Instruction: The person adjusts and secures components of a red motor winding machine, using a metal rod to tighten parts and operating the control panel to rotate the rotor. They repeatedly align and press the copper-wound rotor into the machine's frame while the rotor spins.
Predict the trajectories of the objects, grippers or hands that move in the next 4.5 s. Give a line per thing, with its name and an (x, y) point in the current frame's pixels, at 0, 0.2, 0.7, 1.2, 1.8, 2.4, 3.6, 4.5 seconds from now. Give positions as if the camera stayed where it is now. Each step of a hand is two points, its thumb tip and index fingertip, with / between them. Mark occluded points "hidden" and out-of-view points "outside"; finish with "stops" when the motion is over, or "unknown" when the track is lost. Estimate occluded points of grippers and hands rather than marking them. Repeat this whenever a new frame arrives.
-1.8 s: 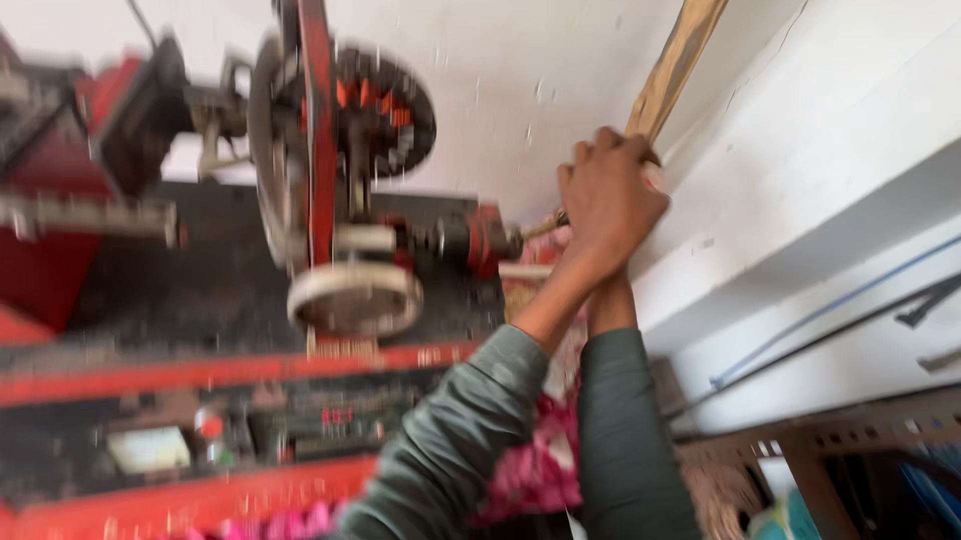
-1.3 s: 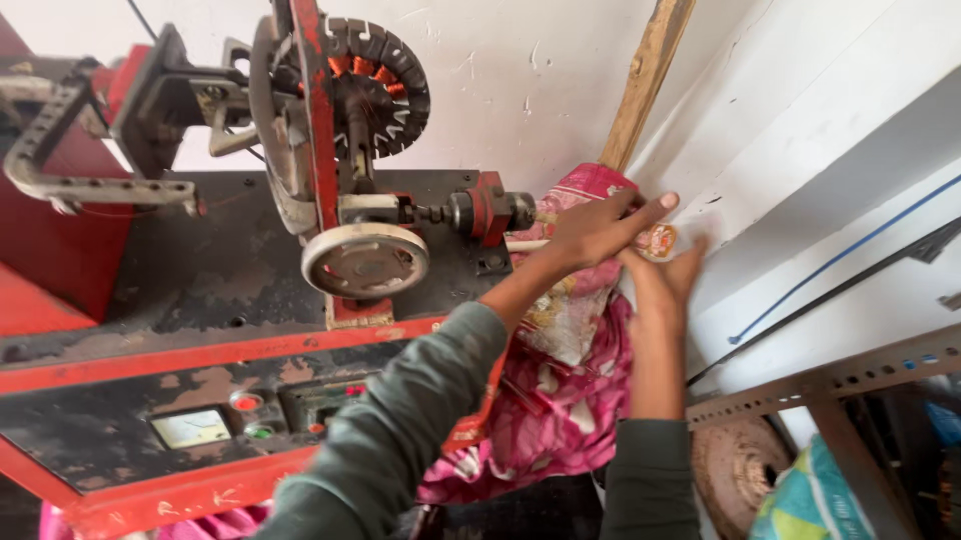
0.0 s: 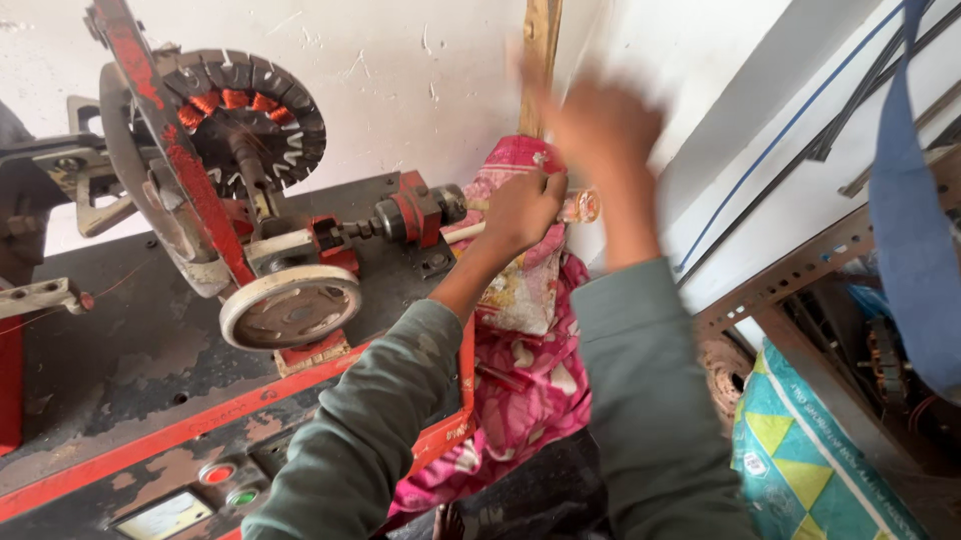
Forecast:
black rotor with copper windings: (245, 126) (245, 126) (245, 126) (245, 126) (245, 126) (212, 102) (296, 118) (312, 120)
metal rod with orange handle: (532, 206) (523, 208) (522, 209) (493, 263) (501, 260) hidden hidden hidden
left hand: (562, 193)/(560, 192) (562, 194)/(558, 190) (553, 210)/(547, 217) (526, 305)/(524, 300) (507, 298)/(509, 291) (207, 251)/(209, 255) (296, 175)/(311, 194) (293, 215)/(289, 198)
right hand: (508, 71)/(569, 107) (508, 128)/(548, 164) (519, 113)/(544, 114) (552, 266)/(566, 260) (440, 121)/(460, 83) (231, 115)/(202, 47) (283, 116)/(283, 54) (331, 112)/(342, 47)

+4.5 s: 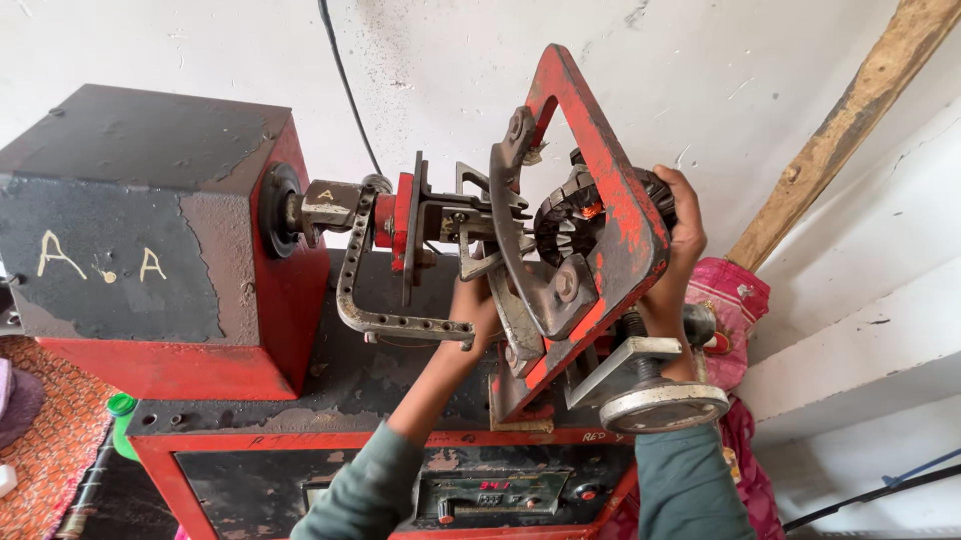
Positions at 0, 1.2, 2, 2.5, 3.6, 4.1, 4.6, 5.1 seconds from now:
black rotor with copper windings: (601, 219) (573, 190) (612, 213) (612, 211) stops
left hand: (521, 279)/(521, 262) (529, 188)/(525, 181) (589, 185)/(588, 176) (590, 171)/(593, 169) (598, 181)/(593, 162) (592, 158)/(588, 174) (594, 171)/(586, 174) (590, 161)/(571, 167)
right hand: (616, 216)/(653, 168) (559, 190)/(570, 170) (632, 165)/(604, 155) (610, 190)/(601, 155) (602, 188)/(600, 162) stops

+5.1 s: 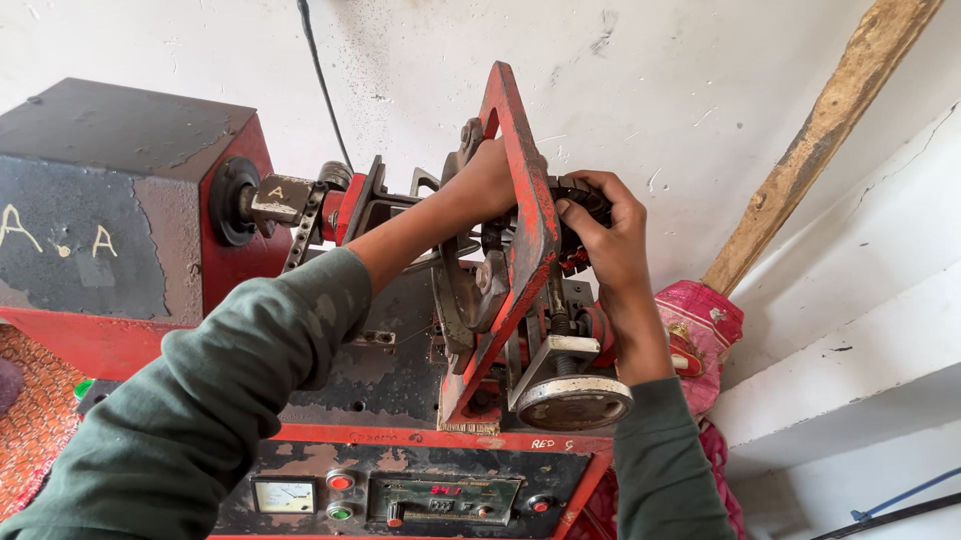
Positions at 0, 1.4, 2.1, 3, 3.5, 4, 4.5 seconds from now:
left hand: (556, 179)/(540, 184) (556, 183)/(552, 183) (548, 208)/(539, 188) stops
right hand: (562, 205)/(564, 183) (570, 172)/(557, 174) (549, 186)/(552, 189) (546, 187)/(542, 190) stops

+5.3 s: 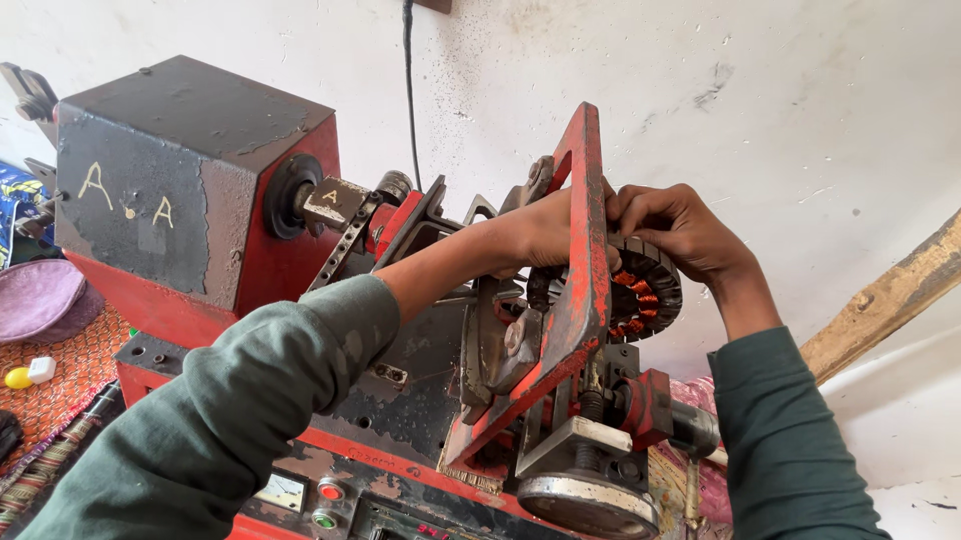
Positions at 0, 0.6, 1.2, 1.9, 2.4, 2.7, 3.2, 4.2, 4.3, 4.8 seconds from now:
left hand: (616, 266)/(608, 243) (614, 266)/(608, 231) (608, 268)/(610, 217) (620, 262)/(619, 238) (636, 255)/(642, 239) (638, 254)/(645, 239) (644, 257)/(655, 235) (642, 249)/(647, 231) (640, 236)/(648, 231) (633, 221)/(636, 209)
right hand: (625, 242)/(627, 243) (623, 243)/(623, 243) (673, 235)/(626, 234) (639, 222)/(644, 224) (658, 236)/(660, 232) (649, 233)/(649, 233) (647, 233)/(640, 218) (655, 236)/(650, 222) (661, 241)/(654, 225) (628, 280)/(652, 270)

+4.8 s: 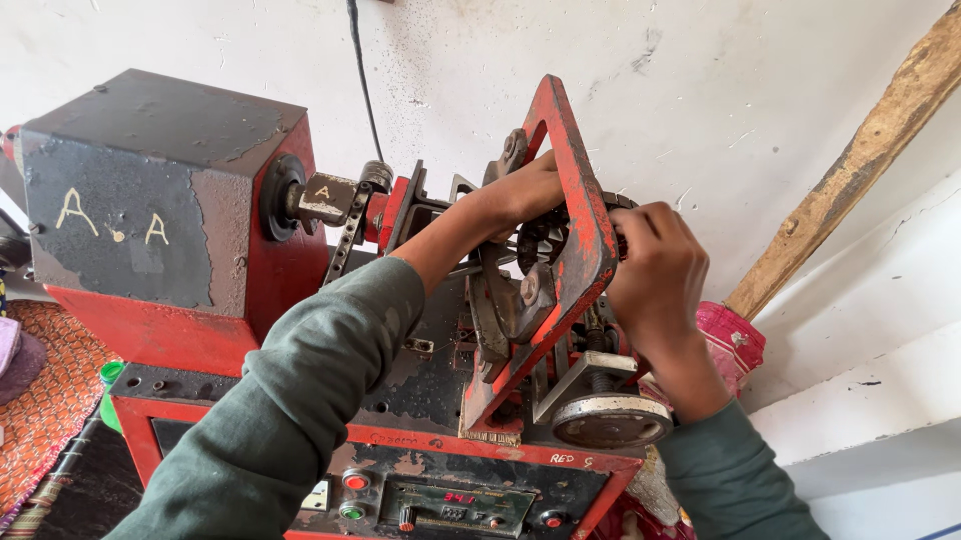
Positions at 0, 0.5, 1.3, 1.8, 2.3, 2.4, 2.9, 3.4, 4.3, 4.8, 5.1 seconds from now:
left hand: (588, 181)/(587, 170) (594, 185)/(596, 181) (598, 188)/(595, 179) (594, 186)/(595, 180) (590, 189)/(590, 173) (589, 186)/(588, 169) (585, 191)/(590, 179) (589, 191)/(591, 178) (587, 188)/(589, 194) stops
right hand: (594, 233)/(614, 220) (592, 232)/(613, 221) (588, 229)/(621, 215) (593, 249)/(621, 237) (605, 257)/(613, 243) (602, 264)/(611, 250) (609, 242)/(603, 217) (613, 246)/(606, 223) (612, 251)/(613, 248) (605, 238)/(615, 219) (615, 233)/(616, 224)

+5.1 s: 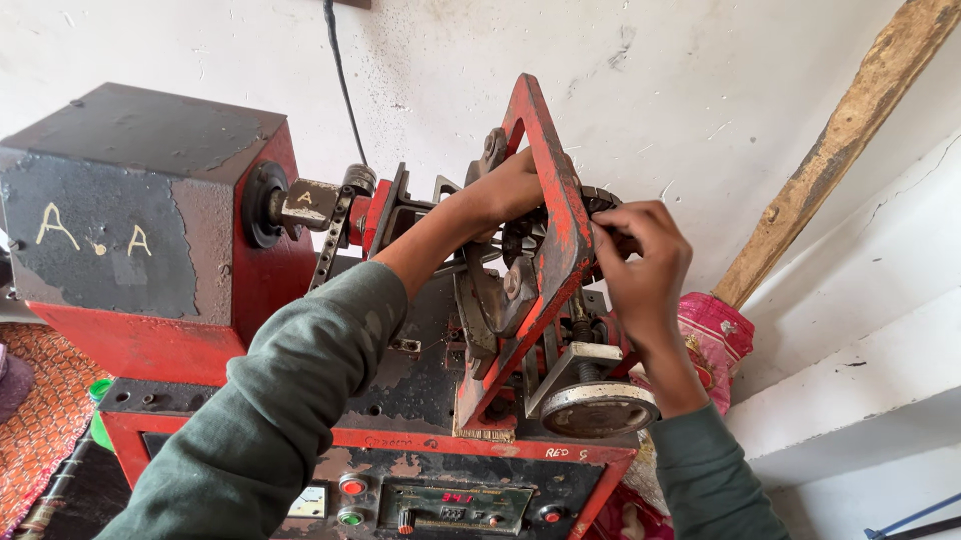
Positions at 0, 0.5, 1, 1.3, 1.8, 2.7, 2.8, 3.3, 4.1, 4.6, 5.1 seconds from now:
left hand: (570, 185)/(571, 185) (589, 210)/(571, 205) (578, 191)/(569, 179) (578, 195)/(553, 188) (573, 199)/(541, 185) (586, 186)/(563, 182) (584, 184)/(562, 184) (572, 166)/(566, 182) (568, 168)/(548, 195) (573, 197)/(551, 198) (591, 177)/(556, 179)
right hand: (598, 227)/(598, 218) (594, 222)/(600, 216) (619, 222)/(622, 216) (612, 231)/(630, 220) (583, 210)/(595, 200) (569, 209)/(585, 194) (569, 209)/(586, 194) (570, 213)/(586, 198) (558, 220)/(590, 197) (583, 208)/(584, 196) (587, 197)/(576, 185)

